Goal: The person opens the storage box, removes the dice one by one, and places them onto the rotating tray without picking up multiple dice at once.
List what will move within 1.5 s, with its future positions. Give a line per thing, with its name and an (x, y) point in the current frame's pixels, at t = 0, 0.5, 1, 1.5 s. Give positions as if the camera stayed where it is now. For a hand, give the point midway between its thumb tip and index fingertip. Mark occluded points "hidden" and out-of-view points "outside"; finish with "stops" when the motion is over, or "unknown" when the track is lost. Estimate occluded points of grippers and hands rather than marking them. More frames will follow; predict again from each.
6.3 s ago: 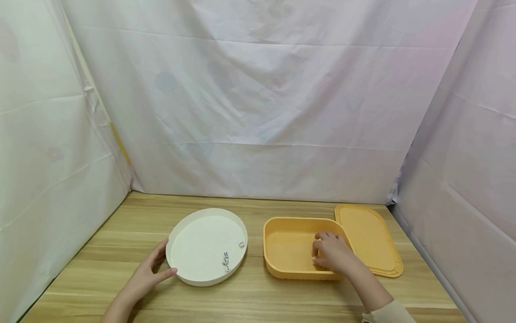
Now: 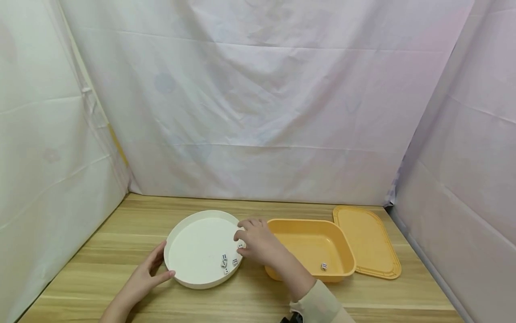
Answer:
right hand: (237, 248) (240, 245) (250, 244) unknown

